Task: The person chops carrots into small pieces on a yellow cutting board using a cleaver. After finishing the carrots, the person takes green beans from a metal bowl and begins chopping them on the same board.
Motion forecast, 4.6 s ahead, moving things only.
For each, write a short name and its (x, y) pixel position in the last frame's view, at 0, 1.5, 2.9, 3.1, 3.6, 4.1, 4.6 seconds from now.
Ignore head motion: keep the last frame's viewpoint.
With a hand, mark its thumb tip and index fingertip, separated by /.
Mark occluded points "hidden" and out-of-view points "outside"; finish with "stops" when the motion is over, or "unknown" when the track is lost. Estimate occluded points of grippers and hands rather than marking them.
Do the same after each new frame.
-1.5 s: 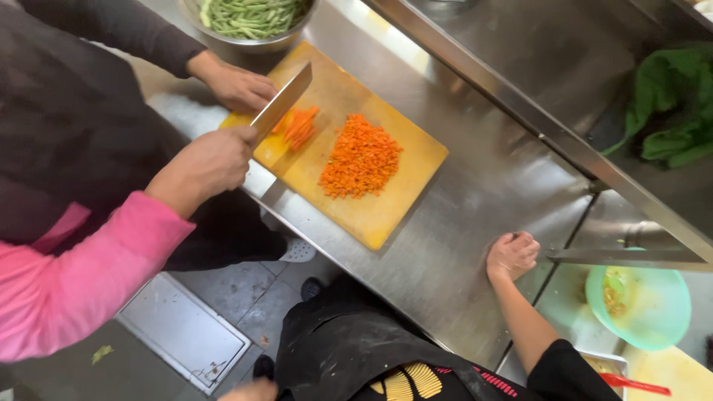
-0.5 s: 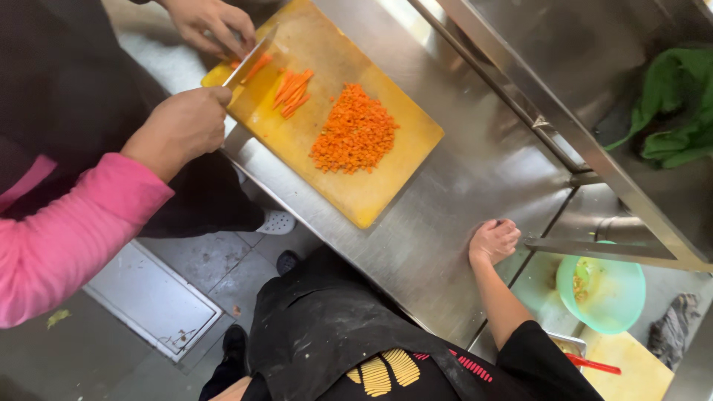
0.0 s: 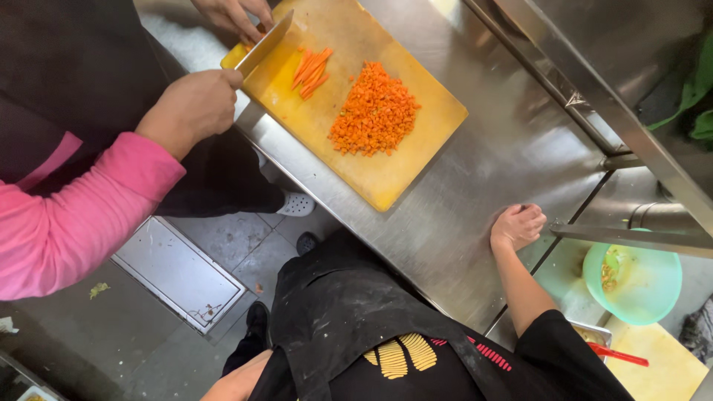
left hand: (215, 110)/(203, 114) (226, 76)/(221, 79) (253, 43)/(252, 43) (257, 53)/(254, 53) (250, 50)/(243, 50) (245, 53)/(238, 53) (262, 68)/(253, 66)

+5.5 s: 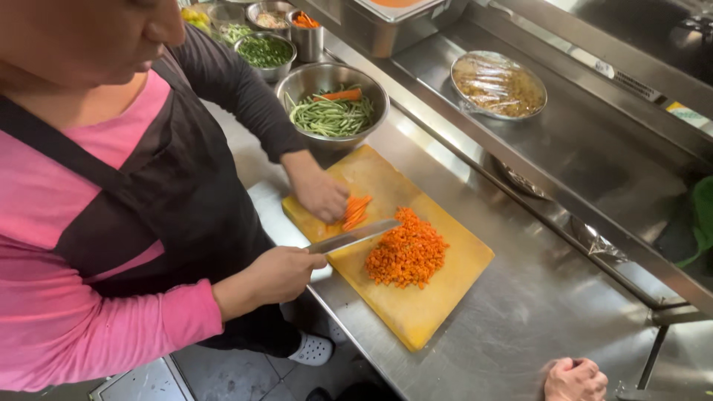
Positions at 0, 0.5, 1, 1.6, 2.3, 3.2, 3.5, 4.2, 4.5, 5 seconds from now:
a few thin carrot strips: hidden hidden hidden hidden hidden (434, 299) (434, 299) (419, 295) (436, 278) (434, 287)
left hand: (299, 270)/(298, 268) (296, 285)/(291, 287) (319, 273)/(305, 275) (338, 261)/(325, 270) (358, 261)/(347, 269) (316, 252)/(335, 235) (236, 256)/(246, 246) (301, 331)/(315, 300) (291, 296)/(305, 272) (277, 251)/(293, 233)
right hand: (573, 358)/(578, 362) (574, 351)/(584, 357) (568, 351)/(582, 358) (567, 355)/(580, 358) (567, 358)/(582, 361) (567, 358)/(580, 361) (560, 355)/(578, 357) (438, 291)/(434, 280) (439, 275)/(441, 267) (434, 286)/(441, 260)

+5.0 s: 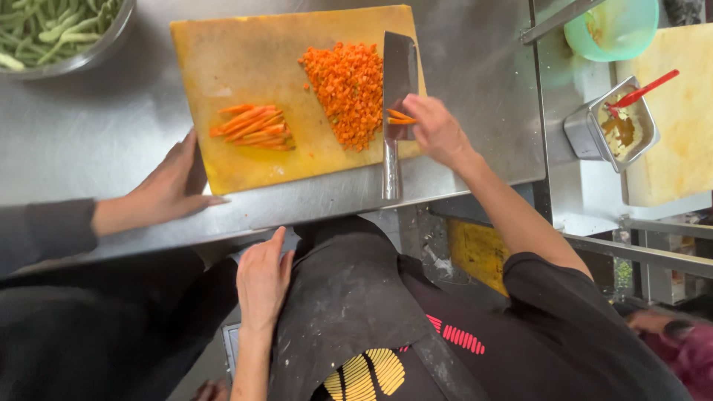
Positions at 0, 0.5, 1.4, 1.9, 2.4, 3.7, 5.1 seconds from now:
steel cleaver: (399, 91) (399, 91) (399, 91) (439, 106) (312, 119) (284, 110) (313, 104)
large bundle of carrot sticks: (254, 126) (275, 141) (272, 138) (272, 135) (275, 138) (285, 146) (292, 140)
a few thin carrot strips: (401, 117) (411, 160) (457, 142) stops
left hand: (291, 254)/(281, 229) (288, 173)/(267, 115) (295, 151)/(283, 109) (292, 159)/(279, 109) (272, 158)/(265, 144) (281, 159)/(276, 152) (288, 155)/(284, 150)
right hand: (418, 127)/(406, 100) (410, 160)/(411, 156) (408, 172)/(429, 161) (425, 178)/(427, 176) (327, 188)/(334, 180) (310, 168)/(315, 159) (328, 165)/(340, 160)

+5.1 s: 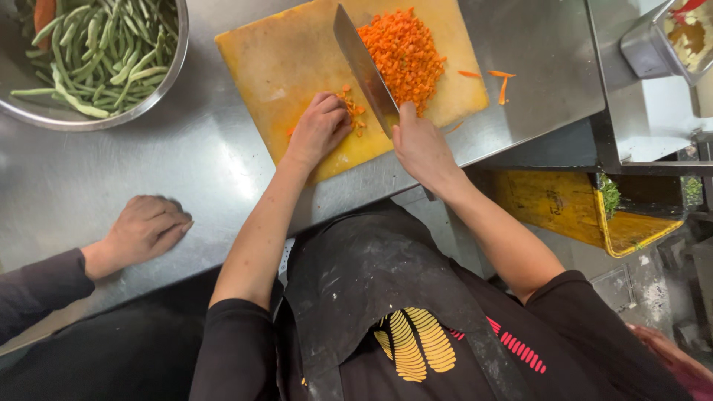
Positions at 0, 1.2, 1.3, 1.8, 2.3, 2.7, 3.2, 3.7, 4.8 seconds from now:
steel cleaver: (367, 69) (343, 73) (338, 68) (336, 73) (341, 73) (338, 72) (335, 74) (333, 73) (370, 58)
large bundle of carrot sticks: (343, 113) (343, 107) (344, 98) (342, 102) (344, 108) (338, 105) (339, 106) (338, 104) (356, 98)
left hand: (349, 127)/(345, 122) (348, 119)/(346, 114) (348, 121)/(348, 114) (347, 123)/(345, 116) (347, 129)/(345, 118) (338, 124)/(337, 119) (338, 123)/(337, 118) (339, 125)/(338, 119) (360, 115)/(358, 103)
right hand: (394, 127)/(405, 119) (381, 124)/(386, 119) (372, 126)/(379, 117) (370, 124)/(378, 118) (366, 131)/(378, 124) (364, 132)/(375, 123) (366, 128)/(374, 121) (366, 132)/(372, 121) (394, 117)/(407, 110)

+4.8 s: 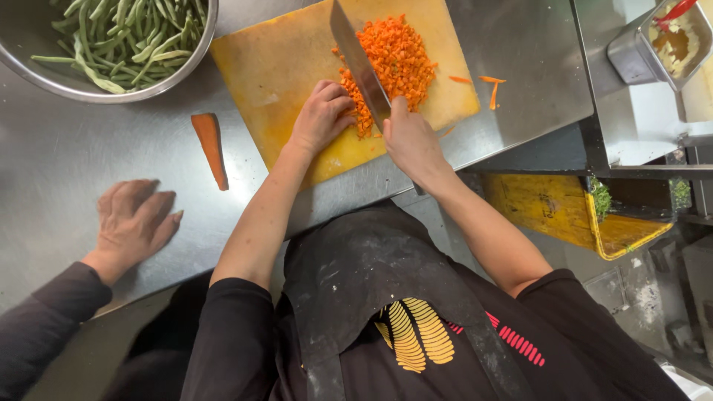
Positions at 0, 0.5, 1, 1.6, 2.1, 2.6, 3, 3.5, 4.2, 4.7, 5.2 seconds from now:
steel cleaver: (361, 63) (343, 69) (336, 65) (335, 69) (334, 69) (333, 68) (331, 72) (318, 74) (321, 80) (313, 82) (309, 77)
large bundle of carrot sticks: (348, 102) (344, 101) hidden hidden (335, 102) (336, 105) (331, 112) (328, 109) (322, 110) (317, 111) (310, 100)
left hand: (351, 119)/(349, 108) (342, 113)/(342, 109) (342, 113)/(343, 107) (341, 113)/(341, 107) (333, 116)/(333, 113) (331, 115)/(332, 112) (331, 121)/(333, 111) (323, 119)/(322, 118) (323, 122)/(323, 116) (312, 120)/(313, 117) (313, 118)/(314, 114)
right hand: (386, 121)/(398, 114) (375, 124)/(381, 116) (364, 124)/(376, 116) (363, 125)/(374, 119) (365, 122)/(374, 115) (360, 125)/(370, 119) (353, 126)/(366, 120) (352, 129)/(361, 121) (343, 138)/(357, 132) (346, 141)/(354, 132) (341, 140)/(350, 132)

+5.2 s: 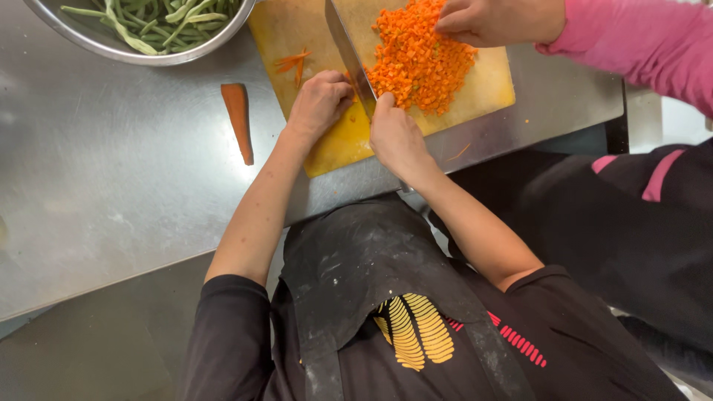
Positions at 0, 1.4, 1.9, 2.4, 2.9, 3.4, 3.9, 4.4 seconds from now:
steel cleaver: (351, 58) (357, 99) (395, 63) (378, 51) (372, 59) (371, 66) (352, 102) (388, 78)
a few thin carrot strips: (294, 62) (305, 65) (377, 92) (374, 92) (369, 90) hidden hidden hidden
tapered carrot piece: (237, 119) (237, 119) (237, 119) (237, 119) (237, 119) (237, 119) (237, 120) (331, 103)
left hand: (349, 101)/(351, 97) (302, 70)/(303, 65) (370, 103)/(371, 93) (362, 99)/(368, 94) (364, 99)/(370, 95) (364, 99)/(368, 94) (246, 138)/(225, 131) (319, 125)/(313, 106)
right hand: (377, 127)/(386, 119) (384, 150)/(395, 145) (418, 124)/(430, 117) (406, 113)/(413, 105) (397, 119)/(407, 114) (389, 122)/(401, 117) (393, 144)/(402, 138) (416, 136)/(427, 129)

